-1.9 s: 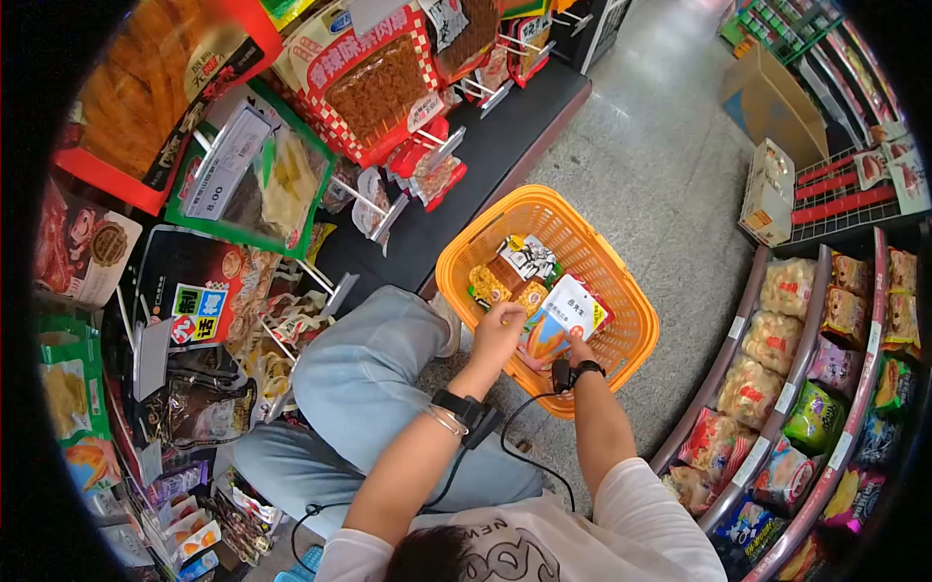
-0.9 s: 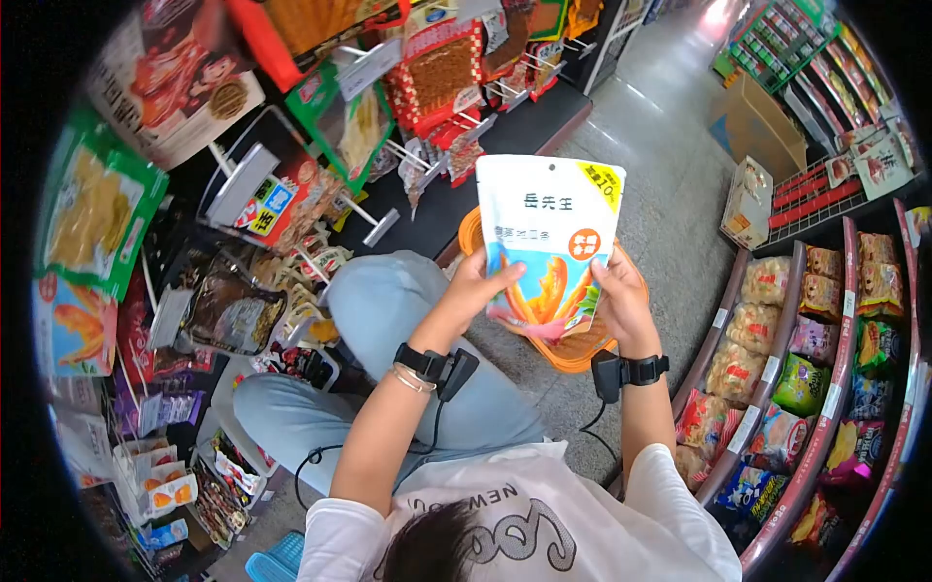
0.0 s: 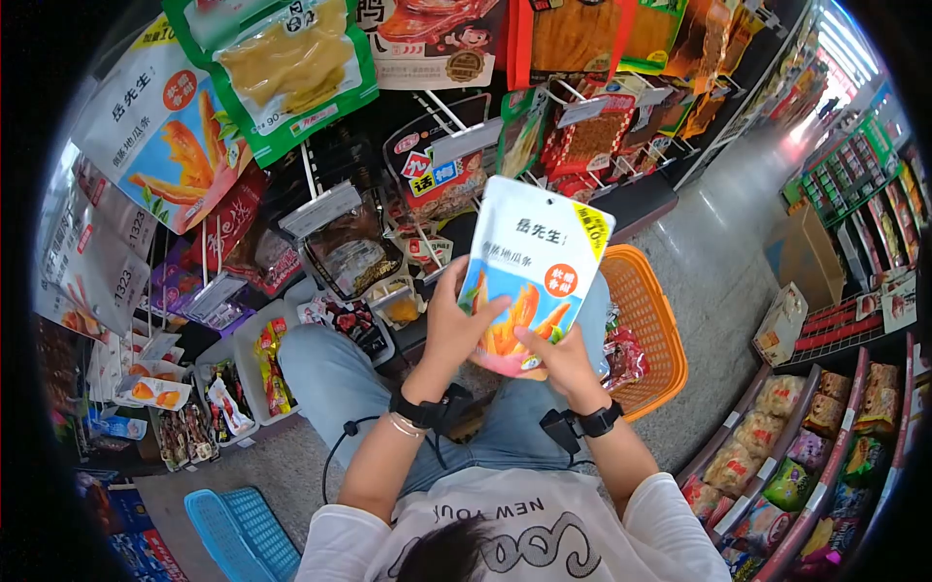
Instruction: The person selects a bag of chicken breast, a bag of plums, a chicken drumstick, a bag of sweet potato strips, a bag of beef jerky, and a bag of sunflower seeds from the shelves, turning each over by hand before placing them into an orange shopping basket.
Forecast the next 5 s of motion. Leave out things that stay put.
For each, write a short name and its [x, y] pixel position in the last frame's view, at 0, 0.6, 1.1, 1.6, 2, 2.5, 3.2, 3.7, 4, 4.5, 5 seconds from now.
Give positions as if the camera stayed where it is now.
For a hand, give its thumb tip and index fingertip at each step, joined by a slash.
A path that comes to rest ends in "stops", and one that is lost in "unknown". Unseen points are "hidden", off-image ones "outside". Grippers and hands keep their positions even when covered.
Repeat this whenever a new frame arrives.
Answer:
white and blue sweet potato strips bag: [532, 276] [497, 260] [509, 273] [535, 271] [460, 280] [250, 256] [179, 171] [175, 153] stops
left hand: [508, 306]/[479, 264] [465, 288]/[483, 282] [465, 290]/[480, 294] [559, 339]/[509, 273] [411, 289]/[425, 272] [112, 245]/[100, 226] [83, 140]/[77, 135] unknown
right hand: [519, 332]/[524, 307] [516, 307]/[538, 262] [516, 321]/[521, 285] [497, 348]/[512, 308] [490, 333]/[509, 268] [268, 326]/[269, 274] [165, 233]/[178, 191] [157, 207]/[171, 164] [154, 206]/[169, 161] [159, 193]/[175, 150] [171, 186]/[188, 157]

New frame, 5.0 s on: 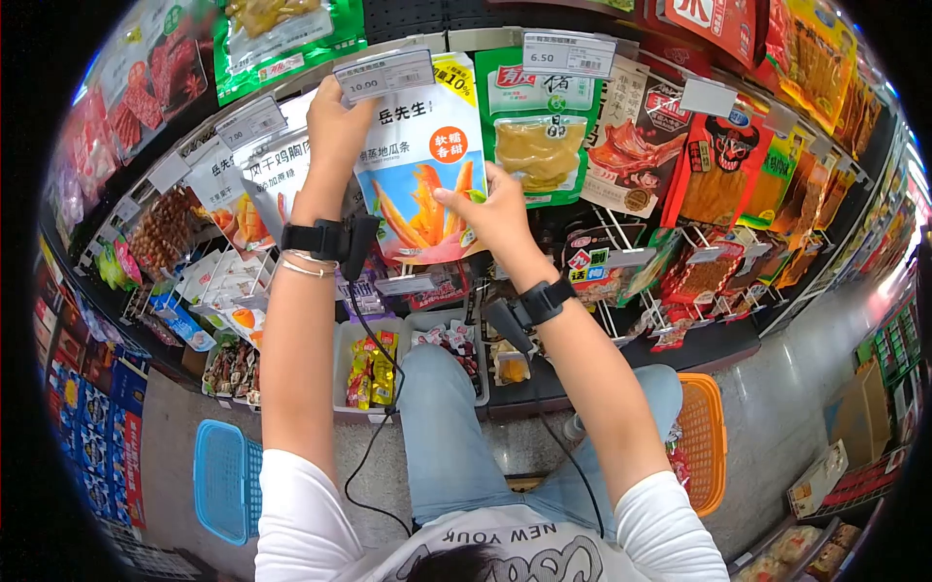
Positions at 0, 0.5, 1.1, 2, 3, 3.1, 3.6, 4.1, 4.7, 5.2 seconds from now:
red chicken drumstick packet: [679, 463] [679, 463] [679, 463] [655, 480] [701, 428] [699, 427] [714, 411] [679, 395] [615, 389] [573, 362]
left hand: [375, 94]/[362, 82] [388, 123]/[337, 96] [698, 402]/[702, 392] [675, 442]/[672, 442] [691, 414]/[691, 411] [687, 410]/[687, 410] [695, 427]/[700, 397] [674, 374]/[679, 382] [606, 367]/[607, 355] [582, 372]/[578, 345]
right hand: [440, 194]/[456, 182] [465, 209]/[501, 165] [715, 391]/[721, 386] [650, 486]/[645, 493] [704, 444]/[714, 431] [705, 439]/[709, 430] [708, 421]/[709, 414] [712, 406]/[724, 394] [615, 402]/[620, 383] [557, 401]/[581, 354]

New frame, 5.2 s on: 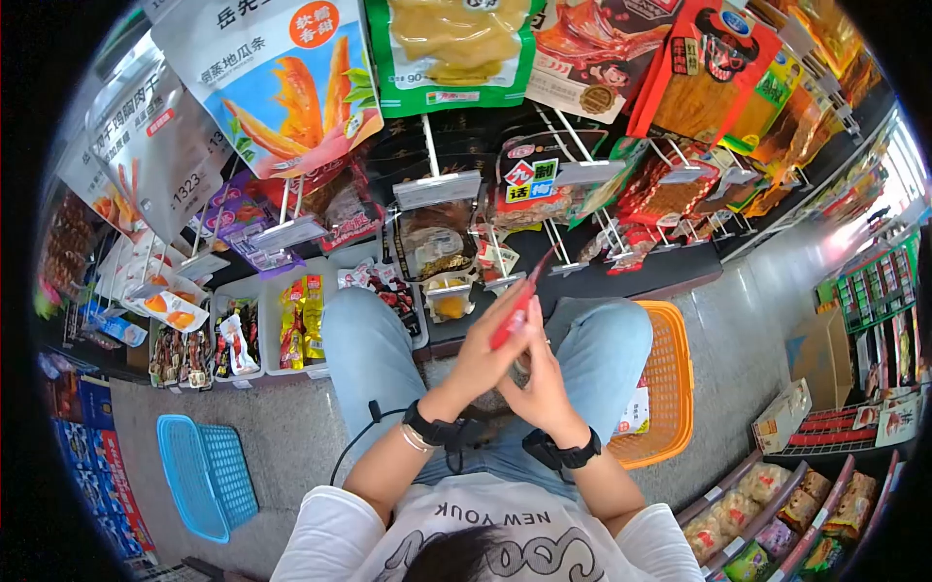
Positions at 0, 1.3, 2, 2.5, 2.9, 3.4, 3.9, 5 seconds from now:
red chicken drumstick packet: [518, 310] [320, 271] [312, 247] [308, 223] [312, 210] [326, 212] stops
left hand: [531, 328]/[525, 288] [287, 255]/[289, 246] [290, 237]/[274, 227] [290, 208]/[279, 208] [301, 199]/[274, 193] [334, 286]/[320, 277] [674, 330]/[675, 322] [647, 351]/[644, 349]
right hand: [502, 364]/[529, 303] [316, 238]/[340, 221] [312, 223]/[338, 205] [312, 210]/[345, 171] [326, 238]/[346, 186] [370, 293]/[371, 286] [748, 341]/[742, 333] [609, 376]/[604, 381]

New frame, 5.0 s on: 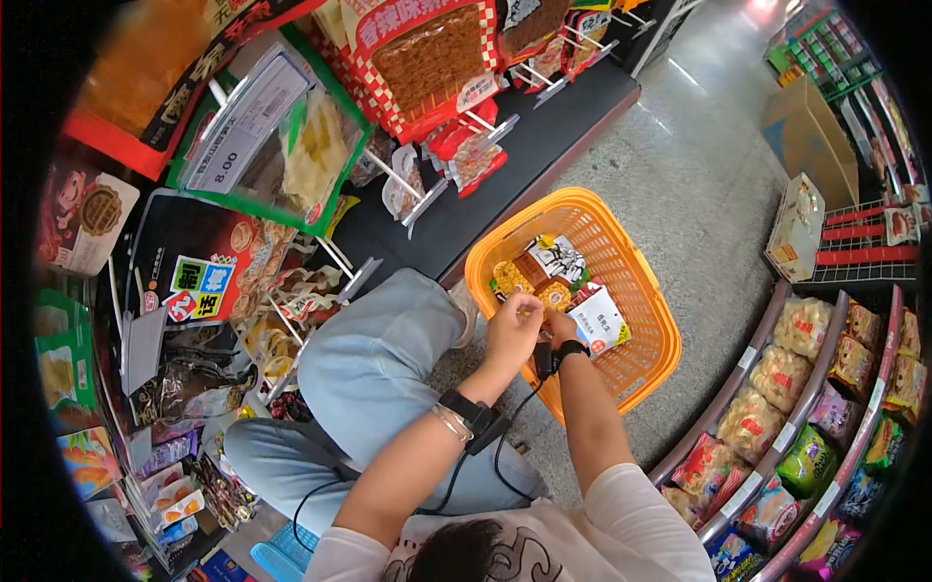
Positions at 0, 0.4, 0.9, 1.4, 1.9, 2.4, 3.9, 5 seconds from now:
yellow and brown sunflower seed bag: [555, 292] [578, 308] [530, 343] [470, 394] [361, 397] [347, 431] [327, 434] [304, 429]
left hand: [539, 310]/[536, 306] [542, 333]/[541, 338] [505, 379]/[512, 340] [421, 442]/[429, 407] [354, 486]/[332, 421] [297, 468]/[306, 446] [289, 480]/[282, 455] [259, 471]/[257, 453]
right hand: [545, 307]/[544, 312] [597, 326]/[593, 312] [596, 429]/[598, 374] [467, 456]/[466, 422] [364, 510]/[348, 493] [341, 489]/[333, 458] [327, 475]/[327, 456] [313, 472]/[323, 472]

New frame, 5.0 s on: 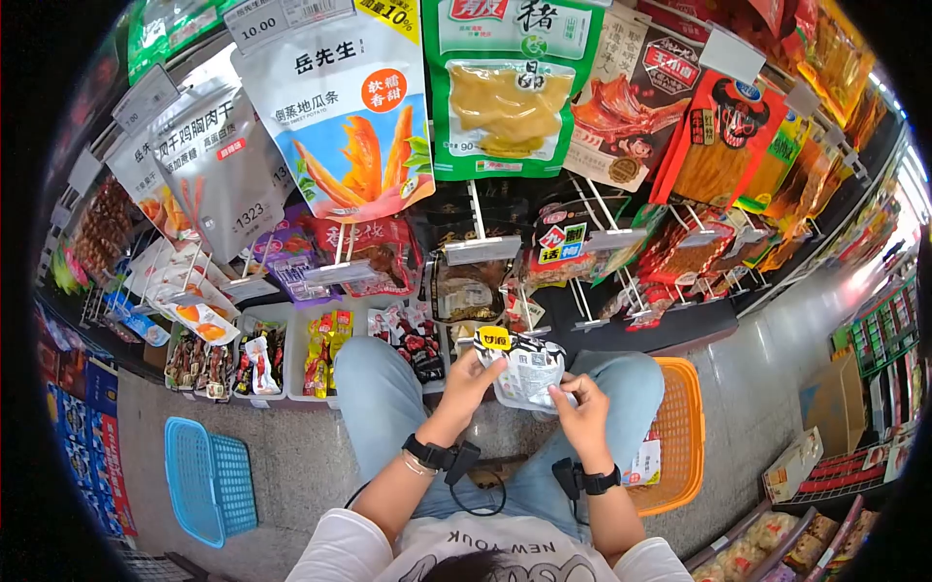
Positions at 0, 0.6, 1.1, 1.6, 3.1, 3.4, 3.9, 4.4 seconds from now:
yellow and brown sunflower seed bag: [524, 370] [523, 368] [496, 365] [449, 390] [296, 413] [214, 399] [191, 391] [134, 325]
left hand: [503, 362]/[503, 352] [521, 376]/[489, 329] [490, 374]/[495, 352] [428, 420]/[434, 398] [248, 414]/[237, 392] [172, 384]/[168, 371] [159, 372]/[161, 368] [107, 292]/[103, 286]
right hand: [552, 388]/[559, 393] [525, 404]/[534, 392] [523, 407]/[542, 380] [461, 430]/[461, 407] [320, 447]/[322, 422] [237, 432]/[237, 404] [210, 420]/[208, 391] [154, 357]/[153, 333]

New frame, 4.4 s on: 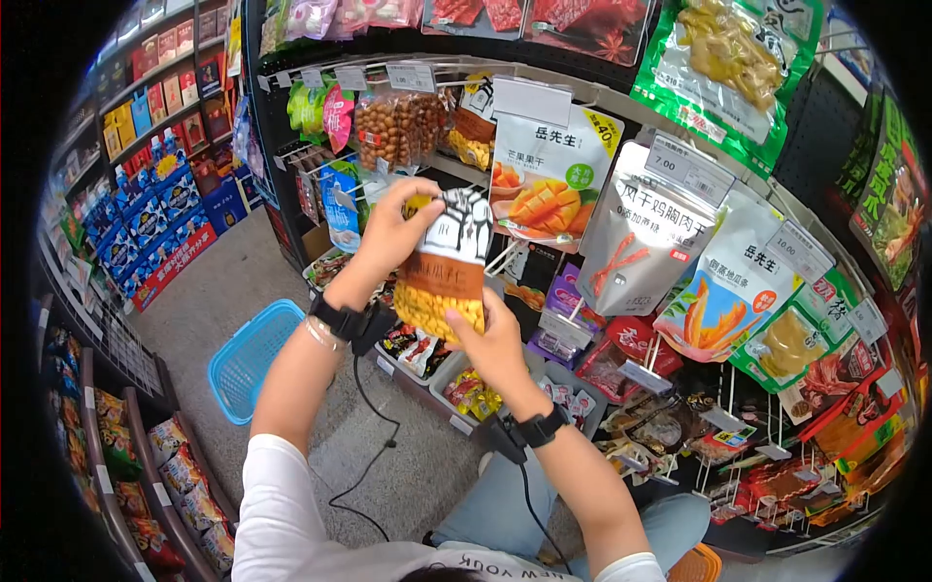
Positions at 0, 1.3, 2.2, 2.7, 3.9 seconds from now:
yellow and brown sunflower seed bag: [443, 263] [425, 133] [458, 136] [465, 138] hidden
left hand: [438, 209]/[436, 199] [408, 87]/[409, 79] [456, 109]/[426, 93] [456, 146]/[432, 122] outside
right hand: [452, 311]/[460, 290] [437, 171]/[447, 158] [421, 234]/[456, 211] [474, 327]/[477, 317] outside

